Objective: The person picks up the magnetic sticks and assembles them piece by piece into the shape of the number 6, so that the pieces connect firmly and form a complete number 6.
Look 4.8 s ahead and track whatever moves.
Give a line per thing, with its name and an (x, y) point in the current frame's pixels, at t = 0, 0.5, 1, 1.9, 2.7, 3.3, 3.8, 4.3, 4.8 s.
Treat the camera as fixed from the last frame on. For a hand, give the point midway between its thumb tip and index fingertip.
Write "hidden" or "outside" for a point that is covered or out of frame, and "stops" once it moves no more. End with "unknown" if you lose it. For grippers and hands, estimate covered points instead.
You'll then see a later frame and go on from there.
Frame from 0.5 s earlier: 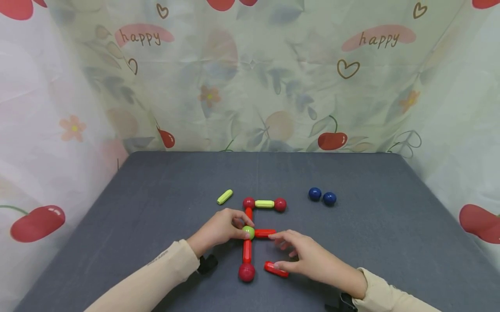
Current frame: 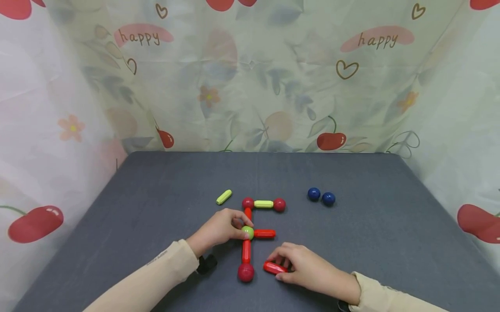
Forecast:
blue magnetic ball: (328, 198) (328, 198) (328, 198) (328, 198) (328, 198) (328, 199) (329, 199) (325, 195) (305, 202)
right hand: (271, 266) (264, 269) (262, 270) (264, 269) (317, 184) (322, 194) (322, 196) (317, 191) (299, 200)

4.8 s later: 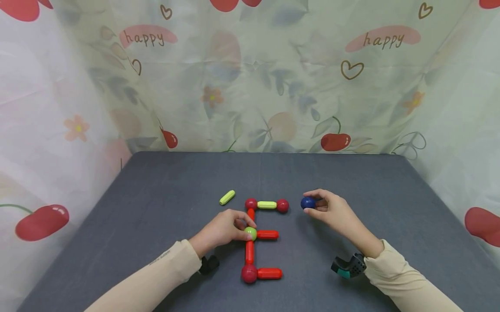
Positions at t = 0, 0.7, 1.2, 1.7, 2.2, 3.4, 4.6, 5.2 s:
blue magnetic ball: (309, 204) (289, 230) (286, 233) (286, 234) (285, 233) hidden (286, 233) (285, 233)
yellow-green magnetic stick: (227, 198) (227, 198) (227, 198) (227, 198) (227, 198) (228, 197) (252, 201) (283, 253)
left hand: (254, 230) (254, 230) (254, 229) (254, 230) (254, 230) (226, 195) (250, 203) (278, 250)
right hand: (303, 201) (284, 227) (280, 230) stops

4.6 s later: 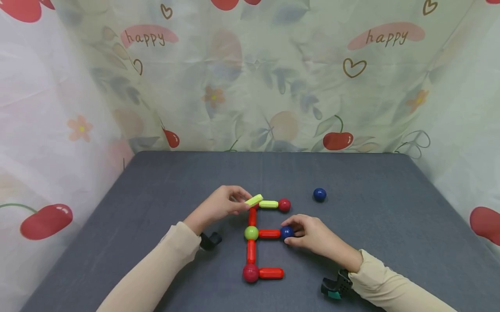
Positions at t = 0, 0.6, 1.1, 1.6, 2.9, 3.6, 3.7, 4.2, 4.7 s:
yellow-green magnetic stick: (253, 201) (285, 253) (286, 263) stops
left hand: (251, 203) (280, 250) (282, 259) (282, 258) (254, 230) stops

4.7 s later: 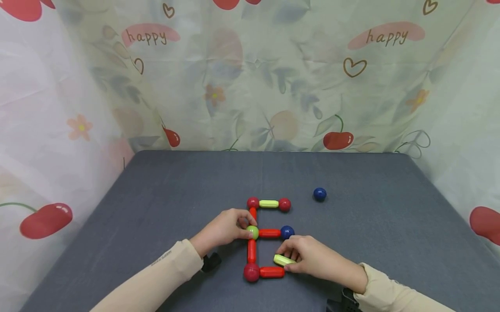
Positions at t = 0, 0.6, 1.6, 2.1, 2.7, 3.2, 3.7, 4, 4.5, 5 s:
yellow-green magnetic stick: (286, 262) (294, 253) (291, 253) stops
right hand: (280, 259) (289, 250) (291, 246) (291, 245) (291, 245) (290, 245) (296, 232) (307, 201) (315, 185) (312, 192)

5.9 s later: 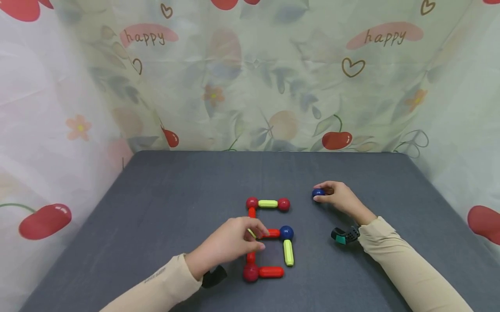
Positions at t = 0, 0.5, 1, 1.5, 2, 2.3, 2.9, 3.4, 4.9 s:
blue magnetic ball: (318, 194) (318, 194) (318, 194) (312, 191) (297, 219) (292, 251) (293, 272) stops
left hand: (266, 241) (267, 269) stops
right hand: (311, 192) (311, 192) (311, 191) (306, 188) (291, 215) (287, 246) (287, 269) (285, 269) (288, 249)

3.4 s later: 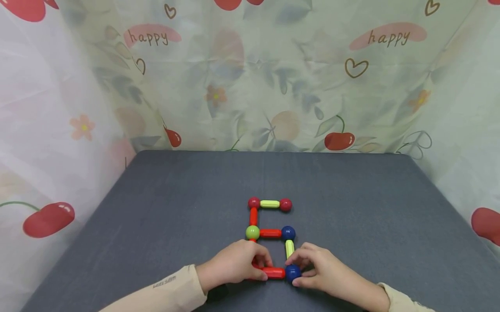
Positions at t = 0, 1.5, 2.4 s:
right hand: (287, 270) (289, 249) (289, 248)

